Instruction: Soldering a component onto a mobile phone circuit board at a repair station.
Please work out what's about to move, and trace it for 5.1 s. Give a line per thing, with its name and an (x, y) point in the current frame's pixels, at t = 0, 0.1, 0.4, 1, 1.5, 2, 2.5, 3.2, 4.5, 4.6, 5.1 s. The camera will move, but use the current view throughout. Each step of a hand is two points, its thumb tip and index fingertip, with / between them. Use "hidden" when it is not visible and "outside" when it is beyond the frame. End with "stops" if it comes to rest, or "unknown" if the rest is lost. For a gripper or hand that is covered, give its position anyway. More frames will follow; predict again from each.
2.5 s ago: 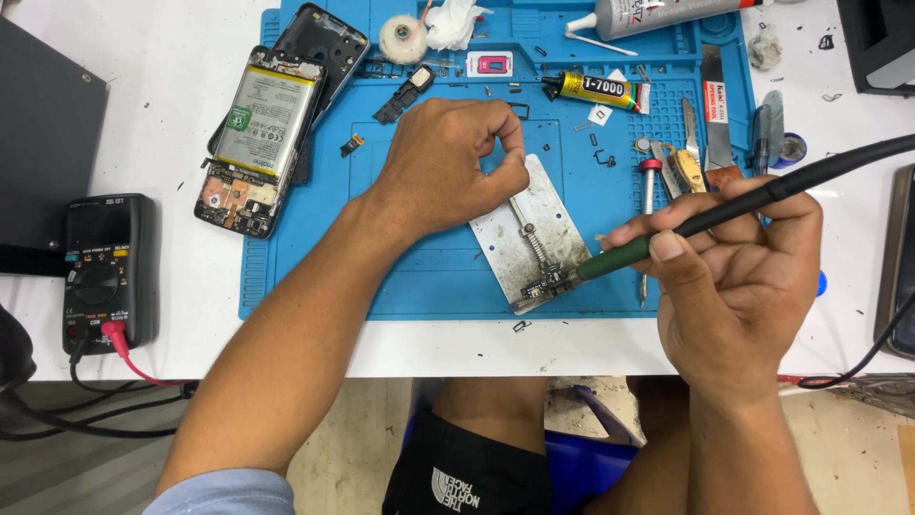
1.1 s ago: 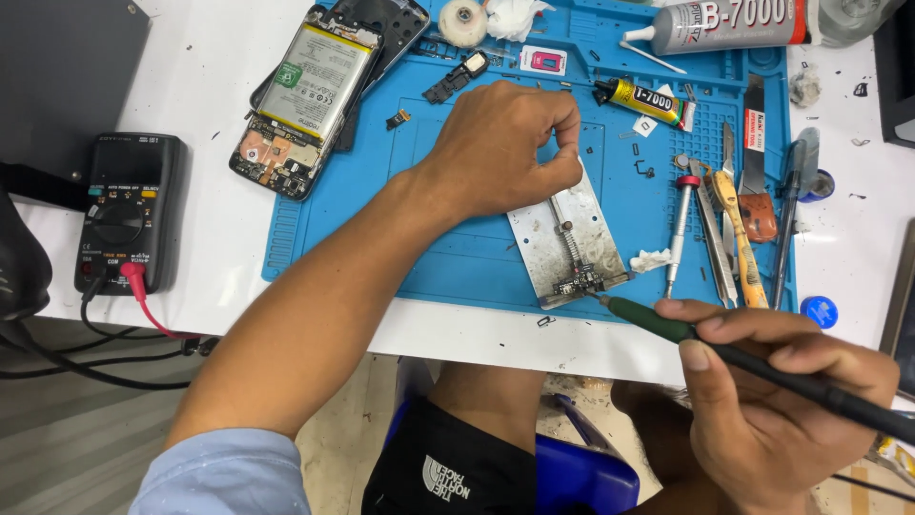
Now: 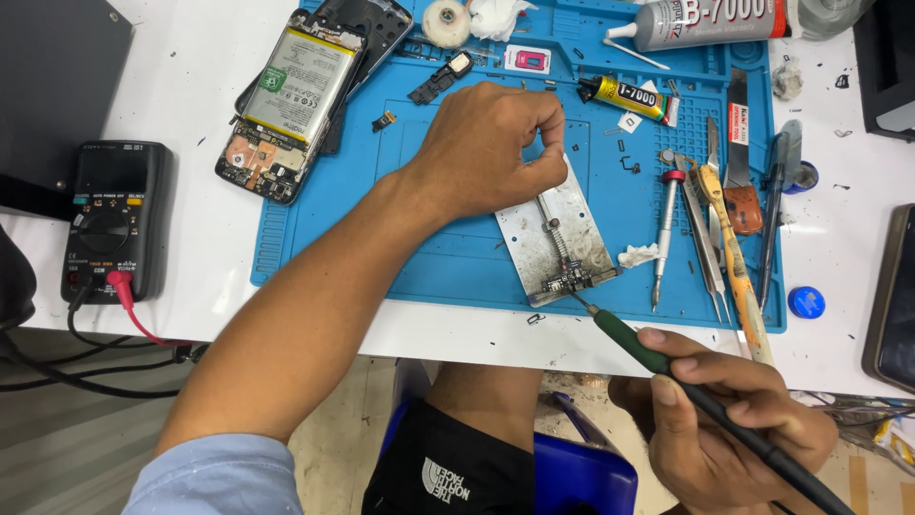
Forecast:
soldering iron with green grip: (695, 392) (698, 393) (699, 393) (694, 395) (687, 397) (690, 397) (692, 398) (691, 391) (696, 391) (696, 390) (727, 351)
right hand: (666, 378)/(752, 408) (667, 376)/(753, 407) (670, 378)/(753, 405) (662, 384)/(749, 413) (656, 384)/(744, 417) (658, 383)/(747, 418) (657, 383)/(748, 418) (661, 376)/(745, 409) (664, 371)/(752, 404) (666, 371)/(750, 405) (690, 342)/(772, 354)

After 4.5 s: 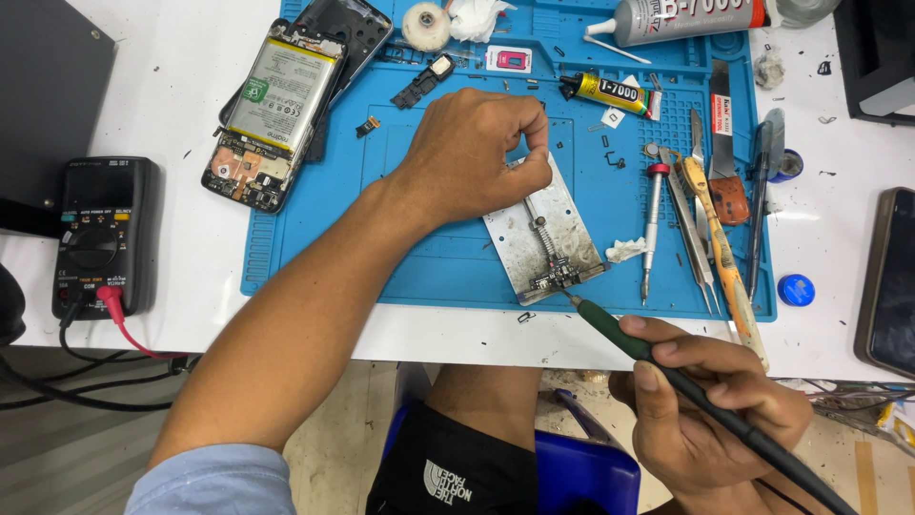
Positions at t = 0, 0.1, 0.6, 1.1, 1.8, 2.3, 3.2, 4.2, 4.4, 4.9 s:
soldering iron with green grip: (682, 383) (683, 383) (710, 343) (691, 364) (688, 369) (679, 380) stops
right hand: (650, 365)/(737, 394) (652, 365)/(736, 396) (674, 336)/(754, 344) (653, 356)/(738, 364) (651, 359)/(734, 374) (647, 367)/(733, 391) (644, 364)/(728, 393) (643, 366)/(733, 393) (644, 365)/(735, 395) (646, 371)/(732, 402)

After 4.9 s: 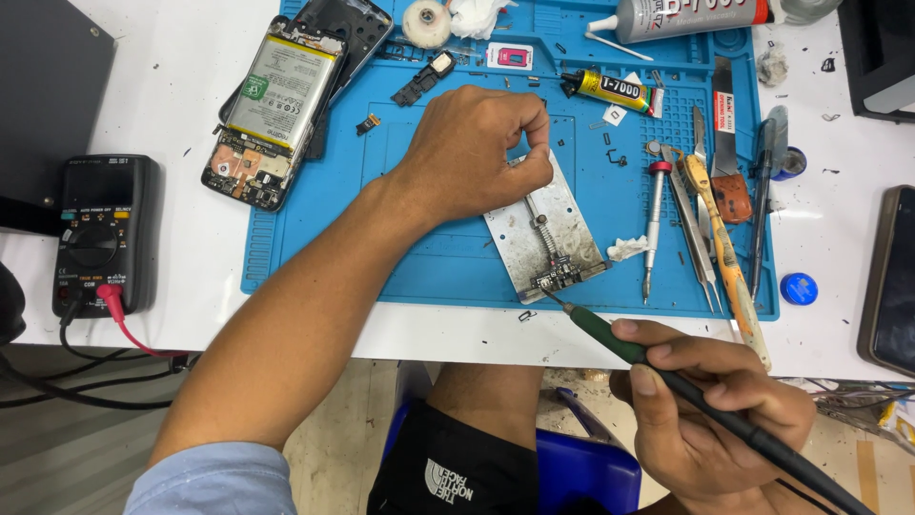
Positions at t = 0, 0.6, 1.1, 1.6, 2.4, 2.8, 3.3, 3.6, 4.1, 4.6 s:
soldering iron with green grip: (678, 383) (675, 382) (673, 377) (689, 370) (875, 238) (914, 248) (912, 253) outside outside (896, 256)
left hand: (536, 153)/(530, 158) (537, 153)/(530, 158) (536, 156)/(532, 159) (538, 157)/(533, 160) (530, 133)/(520, 147) (512, 89)/(501, 111) (461, 65)/(460, 78) (473, 67)/(473, 84) (473, 33)/(457, 80) (510, 44)/(516, 52)
right hand: (648, 370)/(734, 401) (647, 365)/(732, 402) (645, 363)/(727, 393) (655, 357)/(743, 380) (835, 233)/outside (863, 234)/outside (861, 236)/outside (858, 239)/outside (885, 242)/outside (871, 244)/outside

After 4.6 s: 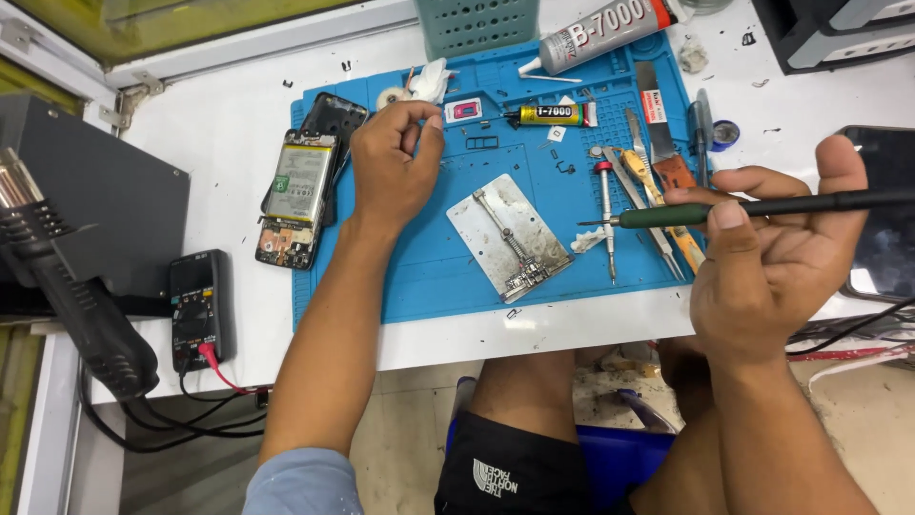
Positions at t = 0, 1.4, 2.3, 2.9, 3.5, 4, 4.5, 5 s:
soldering iron with green grip: (758, 207) (672, 259) (790, 242) (855, 236) (854, 232) (834, 235) (814, 243) (773, 246)
white spool of desoldering wick: (393, 99) (393, 99) (393, 99) (395, 102) (400, 99) (473, 164) (458, 174) (457, 167)
left hand: (434, 118)/(441, 122) (457, 131)/(464, 128) (340, 85)/(339, 53) (392, 108)/(389, 74) (402, 122)/(404, 95) (467, 187)/(496, 148) (459, 164)/(493, 177) (463, 167)/(486, 149)
right hand: (734, 202)/(824, 144) (636, 268)/(679, 230) (762, 232)/(839, 238) (819, 225)/(906, 234) (831, 220)/(913, 228) (805, 223)/(885, 229) (777, 236)/(845, 240) (730, 241)/(799, 242)

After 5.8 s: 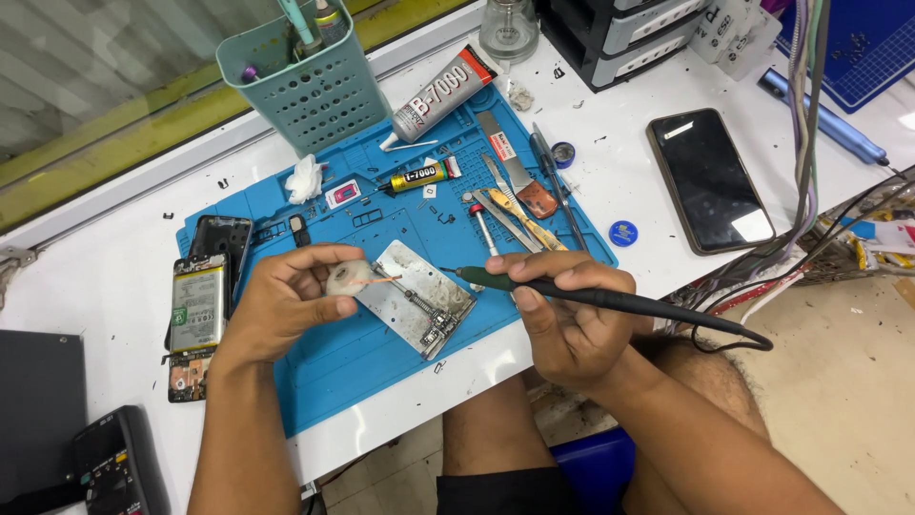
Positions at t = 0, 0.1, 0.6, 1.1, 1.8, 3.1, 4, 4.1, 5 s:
soldering iron with green grip: (555, 290) (555, 293) (549, 295) (517, 307) (510, 311) (532, 371) stops
white spool of desoldering wick: (350, 278) (356, 285) (370, 305) (381, 315) stops
left hand: (361, 309)/(357, 255) (365, 318)/(363, 265) (380, 335)/(384, 283) (385, 345)/(396, 299) stops
right hand: (529, 290)/(559, 282) (528, 292)/(558, 284) (521, 294)/(556, 283) (497, 308)/(529, 292) (494, 309)/(520, 298) (509, 372)/(541, 366) stops

